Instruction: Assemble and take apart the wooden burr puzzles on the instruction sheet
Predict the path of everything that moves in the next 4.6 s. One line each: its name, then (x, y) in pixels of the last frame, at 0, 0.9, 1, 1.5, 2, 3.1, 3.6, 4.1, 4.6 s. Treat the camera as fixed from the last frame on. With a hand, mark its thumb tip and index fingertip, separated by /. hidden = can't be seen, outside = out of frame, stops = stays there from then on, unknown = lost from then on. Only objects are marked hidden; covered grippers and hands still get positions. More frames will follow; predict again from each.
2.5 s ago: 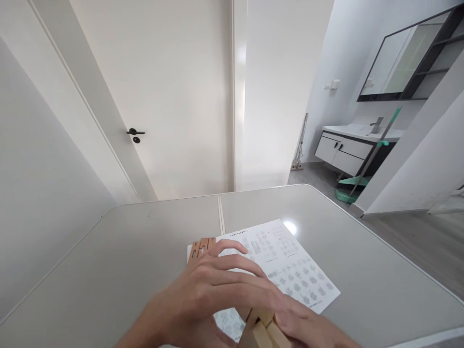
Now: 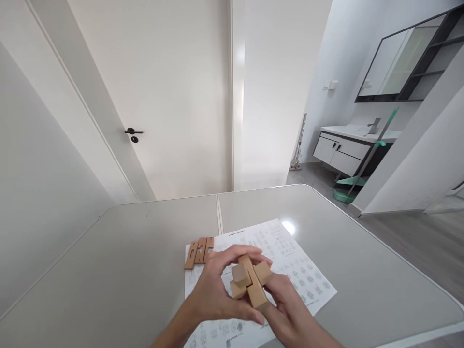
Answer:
light notched wooden block: (252, 281) (255, 281) (254, 284) (253, 277) (254, 272) (259, 272) (262, 279) (253, 277) (229, 242)
light notched wooden block: (241, 276) (245, 274) (243, 275) (241, 268) (242, 262) (249, 269) (250, 276) (244, 276) (254, 248)
light notched wooden block: (260, 275) (263, 274) (263, 276) (263, 273) (263, 266) (268, 268) (272, 276) (266, 271) (264, 248)
left hand: (270, 331)/(262, 255) (250, 289)/(235, 290) (247, 290)/(233, 292) (245, 276)/(234, 283) (236, 272)/(231, 280) (242, 276)/(243, 280) (241, 285)/(247, 277) (264, 306)/(249, 238) (234, 251)/(231, 231)
right hand: (253, 290)/(245, 305) (254, 289)/(249, 308) (252, 291)/(250, 313) (253, 287)/(246, 299) (254, 281)/(251, 297) (263, 281)/(256, 288) (265, 287)/(259, 295) (259, 284)/(253, 289) (259, 258)/(260, 267)

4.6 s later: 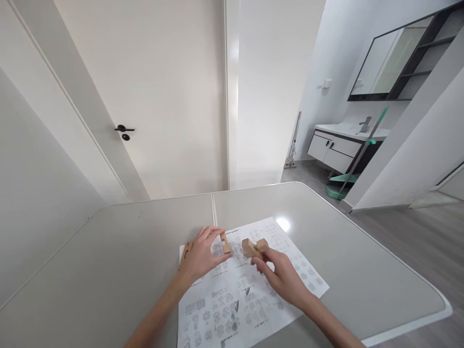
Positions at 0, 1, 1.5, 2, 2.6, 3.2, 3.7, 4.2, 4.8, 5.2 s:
light notched wooden block: (225, 243) hidden hidden hidden (209, 246) stops
light notched wooden block: (250, 248) (240, 247) (238, 235) (236, 231) (225, 238) (223, 236) (221, 243) (214, 245) stops
light notched wooden block: (261, 248) (236, 248) (241, 241) (239, 238) (225, 240) (236, 226) (231, 239) (224, 243) (219, 245) (218, 245)
left hand: (230, 252)/(227, 232) (229, 233)/(234, 227) (242, 230)/(240, 237) (239, 225)/(236, 232) (228, 221)/(222, 233) (225, 220)/(223, 234) (223, 228)/(219, 236) (219, 231)/(216, 236) (194, 224)/(193, 229) (186, 230)/(191, 234)
right hand: (256, 259)/(257, 267) (243, 253)/(247, 259) (243, 242)/(247, 249) (240, 239)/(240, 244) (232, 239)/(230, 236) (241, 230)/(241, 229) (236, 244)/(240, 247) (229, 247)/(233, 248) (223, 255)/(222, 251) (231, 252)/(225, 243)

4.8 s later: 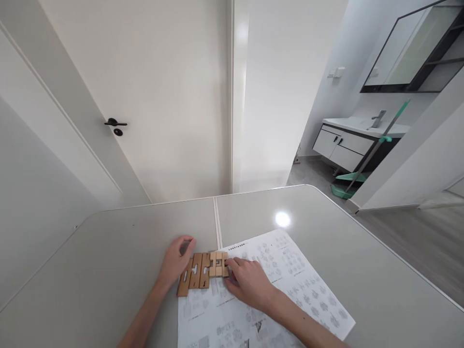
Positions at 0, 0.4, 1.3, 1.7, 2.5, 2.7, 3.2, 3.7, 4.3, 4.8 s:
flat brown slotted wooden piece: (185, 277) (185, 277) (185, 277) (185, 277) (185, 277) (185, 277) (185, 277) (189, 270) (182, 279) (174, 294)
flat brown wooden piece with T-shaped notch: (195, 272) (195, 272) (195, 272) (195, 272) (195, 272) (195, 272) (195, 272) (197, 270) (189, 278) (182, 291)
flat brown notched wooden piece: (204, 271) (204, 271) (204, 271) (204, 271) (204, 271) (204, 271) (204, 271) (205, 272) (196, 279) (191, 293)
left hand: (196, 241)/(195, 245) (186, 250)/(193, 251) (185, 253)/(192, 251) (186, 253)/(193, 253) (189, 255)/(194, 255) (188, 254)/(194, 255) (194, 258)/(196, 254) (202, 264)/(197, 254) (193, 278)/(194, 262) (185, 289)/(181, 271)
right hand: (231, 279)/(229, 272) (240, 276)/(232, 264) (238, 276)/(226, 269) (238, 275)/(226, 267) (238, 267)/(232, 274) (239, 266)/(232, 272) (241, 267)/(233, 271) (243, 269)/(234, 272) (263, 324)/(254, 323) (269, 339)/(260, 334)

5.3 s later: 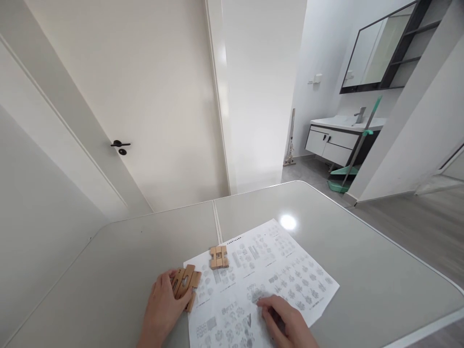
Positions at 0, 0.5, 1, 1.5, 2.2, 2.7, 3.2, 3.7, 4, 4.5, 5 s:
flat brown slotted wooden piece: (178, 281) (195, 289) (222, 295) (220, 296) (215, 281) (213, 259) (216, 259) (223, 261) stops
flat brown wooden piece with T-shaped notch: (186, 283) (203, 295) (231, 304) stops
flat brown notched wooden piece: (194, 289) (209, 307) (238, 318) (237, 318) (236, 328) (234, 265) (231, 266) (231, 265) (232, 267) stops
left hand: (189, 287)/(177, 273) (201, 304)/(197, 283) (226, 301)/(224, 288) (220, 299)/(216, 307) (214, 283)/(215, 293) (213, 264)/(218, 260) (215, 268)/(217, 260) (219, 274)/(221, 258) (223, 276)/(227, 260) (219, 274)/(222, 258) (219, 272)/(222, 258)
right hand: (264, 310)/(258, 310) (264, 310)/(258, 310) (264, 317)/(258, 313) (247, 326)/(242, 301) (247, 331)/(246, 329) (237, 271)/(240, 277) (235, 274)/(238, 279) (237, 271)/(241, 277) (237, 272)/(240, 277) (236, 274)/(236, 279) (236, 276)/(240, 290)

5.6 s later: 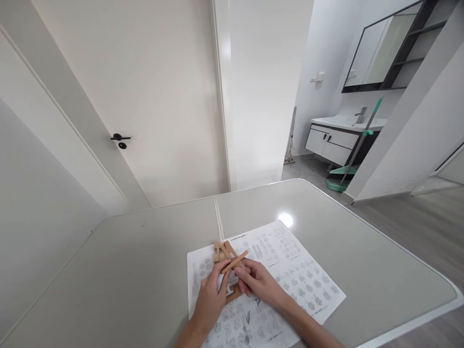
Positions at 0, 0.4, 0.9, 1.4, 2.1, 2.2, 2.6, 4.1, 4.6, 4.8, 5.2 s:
flat brown slotted wooden piece: (234, 262) (234, 262) (239, 258) (242, 255) (248, 252) (248, 252) (250, 251) (254, 247) stops
flat brown wooden piece with T-shaped notch: (232, 295) (232, 295) (232, 295) (232, 295) (233, 289) (232, 289) (231, 287) (221, 261) (231, 250) (228, 247) (237, 253)
flat brown notched wooden piece: (234, 257) (234, 258) (238, 251) (240, 249) (245, 245) (245, 245) (247, 245) (252, 242) stops
left hand: (228, 272)/(232, 263) (227, 274)/(231, 265) (225, 271)/(226, 262) (227, 275)/(228, 280) (237, 296)/(227, 291) (238, 299)/(227, 290) (238, 293)/(225, 294) (217, 260)/(216, 266) (226, 240)/(230, 250) (227, 237)/(231, 247) (234, 248)/(243, 248)
right hand: (238, 268)/(236, 278) (237, 271)/(238, 281) (241, 264)/(238, 274) (247, 254)/(245, 271) (251, 252)/(248, 267) (252, 252)/(249, 267) (253, 251)/(251, 266) (258, 246)/(259, 261) stops

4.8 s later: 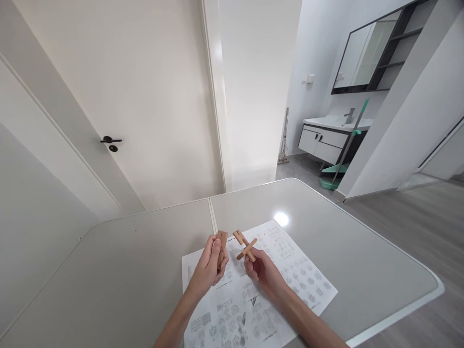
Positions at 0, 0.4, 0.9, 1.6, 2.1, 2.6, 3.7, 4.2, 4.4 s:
flat brown slotted wooden piece: (247, 249) (248, 247) (250, 244) (249, 244) (243, 252) (239, 255) (234, 264) (233, 258) (242, 250)
flat brown wooden piece with T-shaped notch: (220, 249) (229, 256) (241, 253) (241, 252) (245, 254) (244, 256) (241, 266) (237, 258) (243, 250)
flat brown notched wooden piece: (244, 245) (245, 244) (244, 241) (242, 242) (242, 248) (239, 254) (237, 265) (235, 261) (242, 251)
left hand: (221, 240)/(225, 249) (227, 251)/(237, 249) (237, 248)/(247, 247) (237, 248)/(244, 247) (233, 252)/(234, 244) (230, 253)/(230, 250) (233, 258)/(235, 259) (230, 252)/(231, 251) (225, 250)/(225, 249)
right hand: (251, 247)/(250, 263) (251, 247)/(251, 262) (251, 247)/(250, 262) (248, 250)/(251, 265) (249, 254)/(251, 271) (246, 261)/(249, 278) (241, 279)/(246, 297) (239, 273)/(242, 291) (246, 254)/(252, 275)

